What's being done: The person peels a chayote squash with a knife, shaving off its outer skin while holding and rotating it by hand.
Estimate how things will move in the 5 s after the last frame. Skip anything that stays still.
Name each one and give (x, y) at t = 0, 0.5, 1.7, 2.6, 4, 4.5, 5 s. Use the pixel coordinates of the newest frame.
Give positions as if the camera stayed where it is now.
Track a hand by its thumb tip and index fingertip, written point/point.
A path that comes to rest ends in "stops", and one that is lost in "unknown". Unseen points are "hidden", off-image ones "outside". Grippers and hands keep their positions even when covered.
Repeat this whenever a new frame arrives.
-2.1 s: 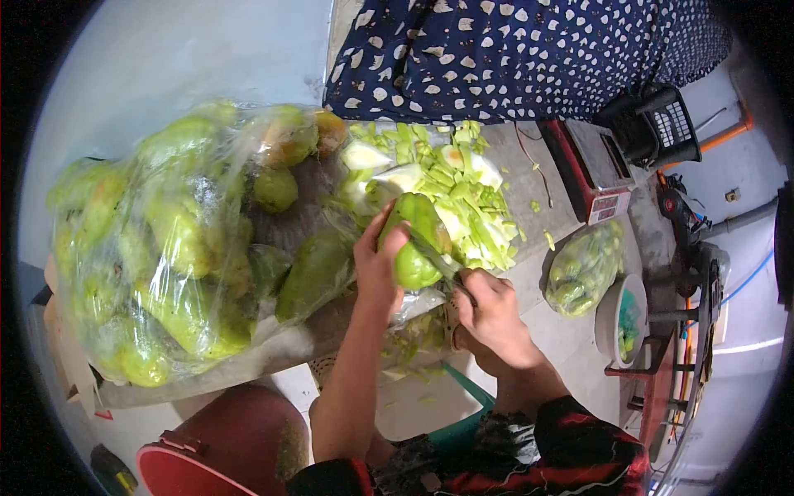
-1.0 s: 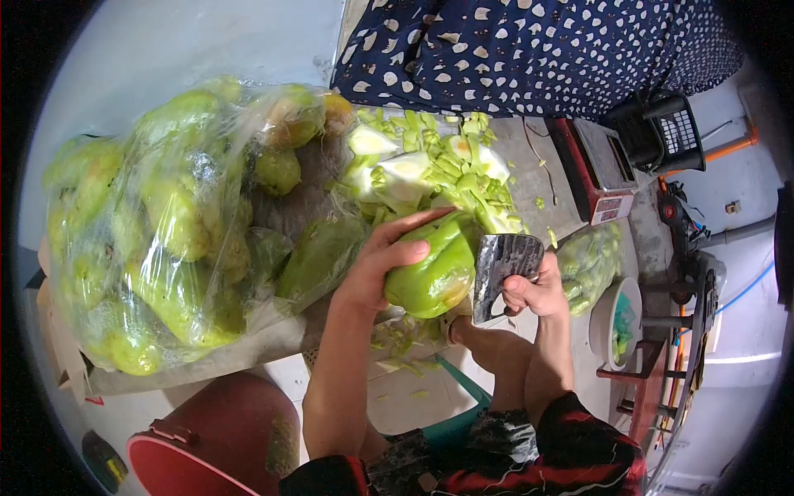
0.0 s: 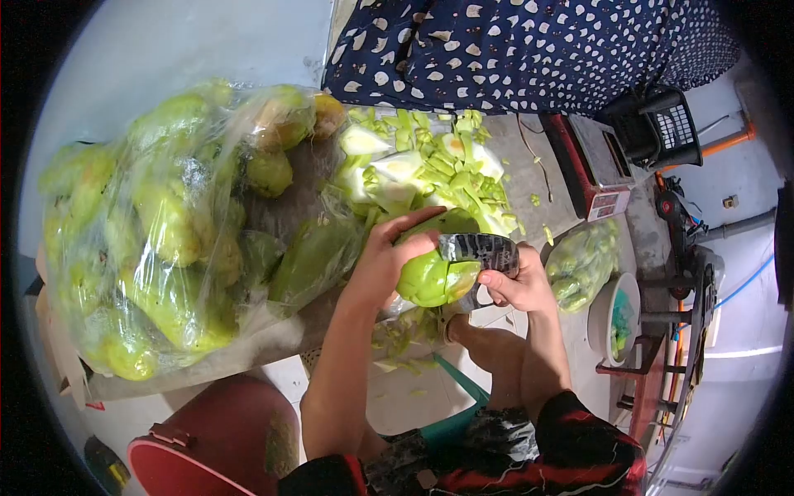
green chayote squash: (437, 263) (393, 226) (415, 275) (379, 205) (395, 209) (369, 215) (365, 217)
cleaver with dark patterned blade: (478, 255) (488, 210) (464, 262) (428, 272) (416, 239) (490, 196) (477, 211)
left hand: (428, 240)/(439, 209) (357, 202)/(391, 190) (404, 255)/(433, 224) (345, 189)/(356, 159) (364, 193)/(370, 165) (338, 194)/(362, 175) (317, 192)/(386, 176)
right hand: (480, 276)/(489, 284) (486, 222)/(493, 236) (467, 284)/(480, 285) (451, 298)/(456, 275) (446, 266)/(447, 259) (486, 219)/(496, 226) (471, 233)/(487, 246)

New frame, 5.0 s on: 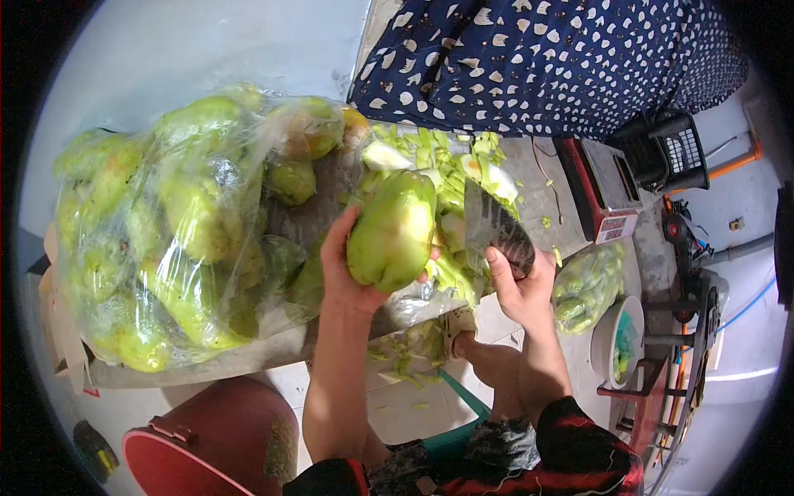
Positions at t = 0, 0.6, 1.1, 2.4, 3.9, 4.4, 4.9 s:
green chayote squash: (392, 231) (380, 219) (394, 222) (425, 239) (406, 220) (406, 208) (426, 203)
cleaver with dark patterned blade: (495, 231) (442, 277) (453, 262) (494, 207) (471, 227) (462, 242) (511, 205)
left hand: (349, 204)/(413, 194) (337, 205)/(390, 188) (368, 205)/(376, 176) (429, 269)/(417, 203) (396, 210)/(367, 202) (409, 209)/(377, 201) (347, 211)/(364, 166)
right hand: (489, 250)/(502, 264) (452, 299)/(468, 272) (462, 276)/(474, 262) (502, 237)/(512, 241) (481, 244)/(489, 237) (479, 264)/(485, 256) (511, 233)/(520, 239)

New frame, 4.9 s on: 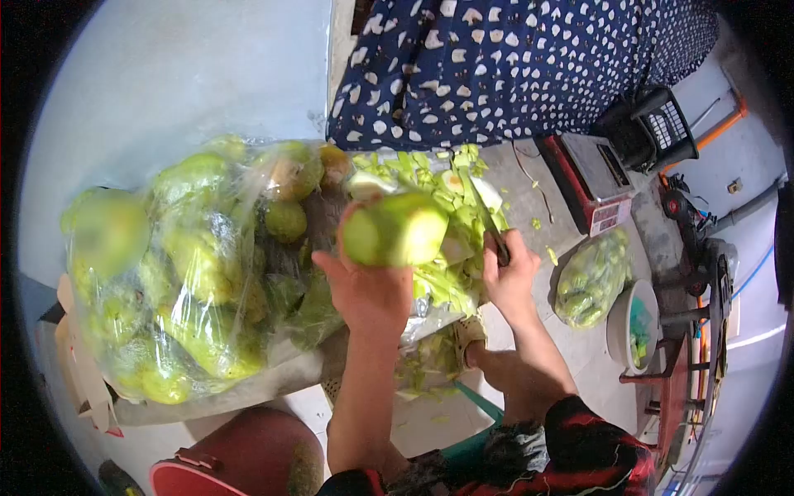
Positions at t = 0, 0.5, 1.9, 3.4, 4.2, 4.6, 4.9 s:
green chayote squash: (395, 231) (409, 268) (403, 251) (393, 249) (388, 246) (383, 242) (378, 244)
cleaver with dark patterned blade: (485, 217) (493, 222) (451, 236) (460, 231) (426, 286) (431, 276) (434, 264)
left hand: (323, 249)/(337, 205) (420, 293)/(396, 220) (419, 272)/(380, 222) (360, 237)/(393, 221) (361, 245)/(386, 228) (353, 241)/(370, 230) (350, 238)/(360, 225)
right hand: (490, 244)/(499, 248) (494, 247)/(503, 253) (470, 258)/(474, 252) (474, 260)/(481, 255) (442, 293)/(443, 283) (446, 296)/(454, 272) (452, 290)/(458, 275)

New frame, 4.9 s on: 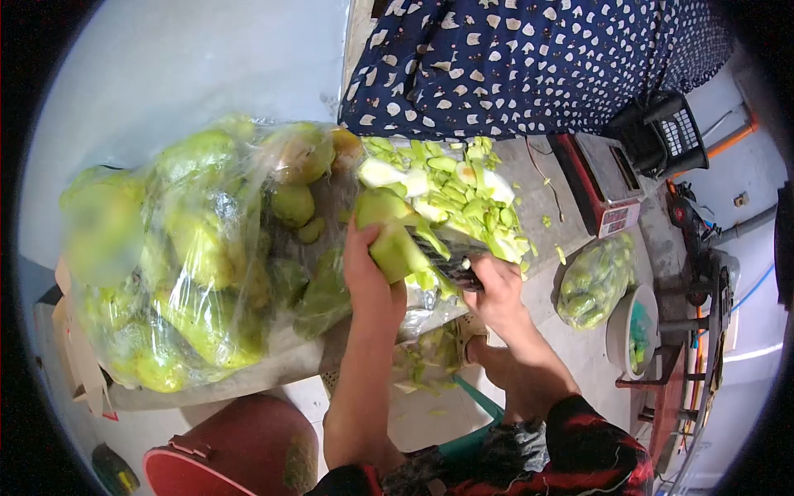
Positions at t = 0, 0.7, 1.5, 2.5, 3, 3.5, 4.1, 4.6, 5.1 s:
green chayote squash: (391, 232) (404, 242) (393, 235) (390, 237) (406, 244) (413, 246) (397, 237) (387, 235) (393, 232)
cleaver with dark patterned blade: (447, 255) (445, 242) (465, 225) (448, 265) (449, 278) (481, 216) (486, 223) (495, 217) (435, 282)
left hand: (361, 224)/(372, 211) (382, 235)/(388, 201) (363, 229)/(389, 211) (358, 234)/(376, 220) (374, 240)/(394, 222) (380, 242)/(409, 217) (364, 233)/(384, 208) (368, 231)/(381, 205) (375, 236)/(384, 211)
right hand: (463, 283)/(471, 268) (468, 273)/(477, 265) (481, 246)/(488, 238) (458, 284)/(469, 262) (467, 294)/(477, 276) (486, 238)/(493, 237) (499, 219)/(505, 227) (493, 224)/(501, 238) (458, 284)/(463, 277)

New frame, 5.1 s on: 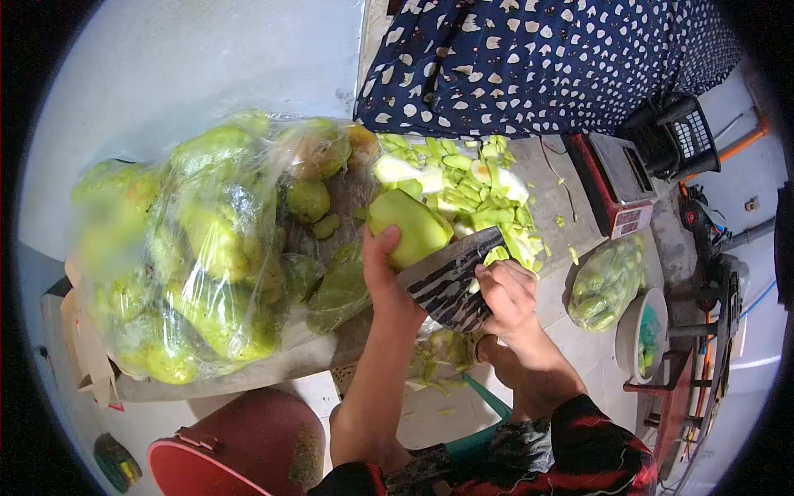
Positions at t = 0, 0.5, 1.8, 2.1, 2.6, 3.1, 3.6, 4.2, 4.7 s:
green chayote squash: (409, 228) (407, 234) (418, 231) (420, 233) (420, 235) (428, 251) (414, 242) (418, 236) (408, 243)
cleaver with dark patterned blade: (450, 279) (472, 261) (455, 277) (450, 284) (456, 284) (465, 241) (484, 212) (457, 280) (460, 269)
left hand: (392, 232)/(401, 207) (384, 235)/(395, 199) (386, 228)/(417, 208) (389, 232)/(421, 208) (389, 238)/(421, 207) (395, 247)/(427, 213) (374, 231)/(418, 208) (387, 238)/(417, 210) (362, 241)/(405, 201)
right hand: (473, 281)/(479, 274) (480, 277)/(495, 252) (478, 285)/(482, 271) (474, 286)/(480, 285) (481, 297)/(484, 277) (481, 268)/(490, 255) (492, 240)/(503, 245) (474, 277)/(487, 282) (471, 285)/(485, 262)

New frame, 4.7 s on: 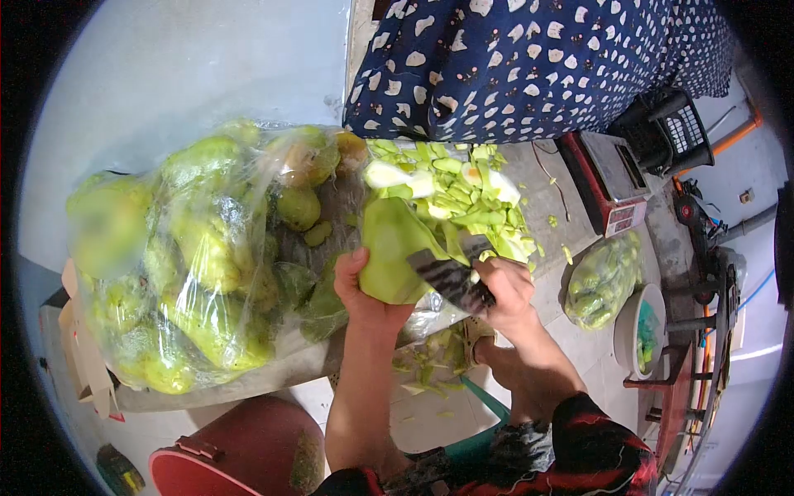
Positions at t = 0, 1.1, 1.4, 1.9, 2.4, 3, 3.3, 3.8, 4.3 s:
cleaver with dark patterned blade: (450, 274) (462, 256) (442, 286) (454, 255) (449, 270) (457, 259) (440, 288) (450, 265) (451, 282)
left hand: (350, 249)/(393, 208) (357, 227)/(392, 208) (371, 232)/(406, 213) (375, 239)/(401, 213) (377, 249)/(404, 217) (358, 232)/(392, 213) (359, 233)/(399, 215) (371, 239)/(394, 215) (383, 246)/(406, 219)
right hand: (462, 290)/(475, 266) (470, 269)/(484, 264) (462, 290)/(468, 281) (466, 270)/(474, 259) (471, 285)/(481, 275) (470, 269)/(480, 263) (465, 289)/(472, 286) (461, 283)/(476, 259) (467, 295)/(479, 276)

